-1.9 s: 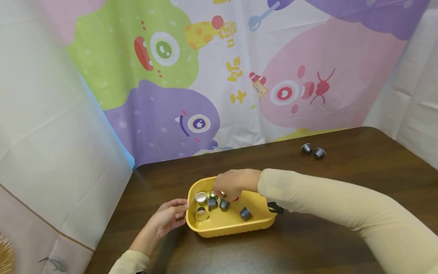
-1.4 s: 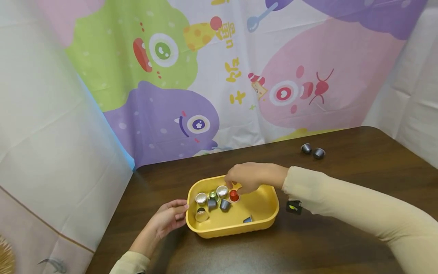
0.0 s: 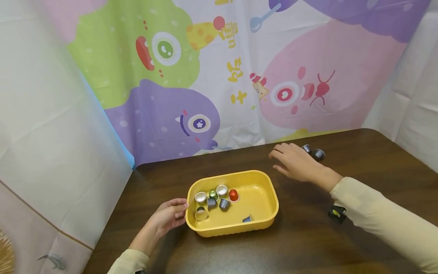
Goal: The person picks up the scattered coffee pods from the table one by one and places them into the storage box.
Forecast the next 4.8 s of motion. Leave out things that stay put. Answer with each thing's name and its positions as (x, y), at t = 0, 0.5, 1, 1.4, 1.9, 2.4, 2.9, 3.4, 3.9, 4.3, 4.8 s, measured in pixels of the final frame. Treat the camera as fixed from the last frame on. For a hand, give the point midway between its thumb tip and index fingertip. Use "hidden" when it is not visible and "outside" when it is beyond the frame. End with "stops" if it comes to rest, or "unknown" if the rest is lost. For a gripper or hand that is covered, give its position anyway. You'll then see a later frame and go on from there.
dark gray coffee pod: (319, 155) hidden hidden hidden (315, 152) (316, 154) (311, 155) (305, 158) (301, 161) (299, 162) (296, 164)
right hand: (267, 161) (282, 152) (294, 152) (301, 151) (305, 154) (307, 156) (303, 158) (297, 159) (294, 161) (292, 163) (289, 164)

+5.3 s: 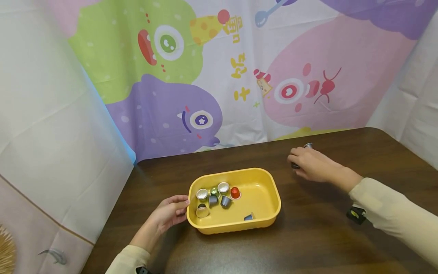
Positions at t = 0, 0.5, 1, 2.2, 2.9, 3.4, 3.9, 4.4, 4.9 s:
dark gray coffee pod: (295, 165) (294, 169) (291, 171) (266, 181) hidden hidden (240, 208) (236, 206) (236, 206)
right hand: (287, 166) (287, 171) (283, 174) (262, 183) (239, 191) (234, 201) (233, 199) (236, 189) (242, 172)

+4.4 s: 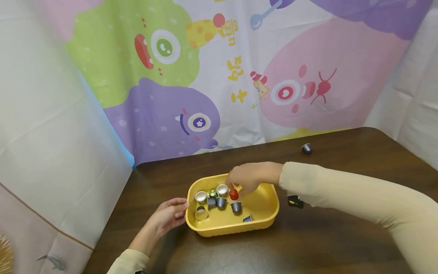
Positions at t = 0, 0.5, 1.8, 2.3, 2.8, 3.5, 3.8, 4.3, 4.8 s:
right hand: (234, 191) (240, 174) (277, 151) (290, 149) (297, 148) (299, 144) (297, 147) (297, 150) (292, 154)

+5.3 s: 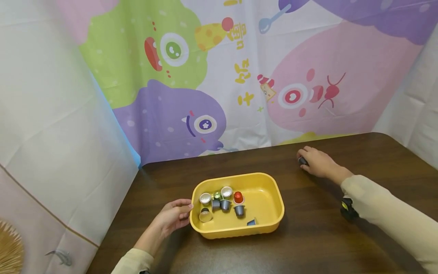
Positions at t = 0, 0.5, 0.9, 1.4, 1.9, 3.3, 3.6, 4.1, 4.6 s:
dark gray coffee pod: (302, 161) (302, 164) (301, 165) (295, 167) (287, 171) (251, 193) (244, 192) (236, 196) (250, 203)
right hand: (294, 162) (294, 165) (293, 166) (287, 168) (279, 172) (250, 195) (244, 193) (235, 196) (237, 194)

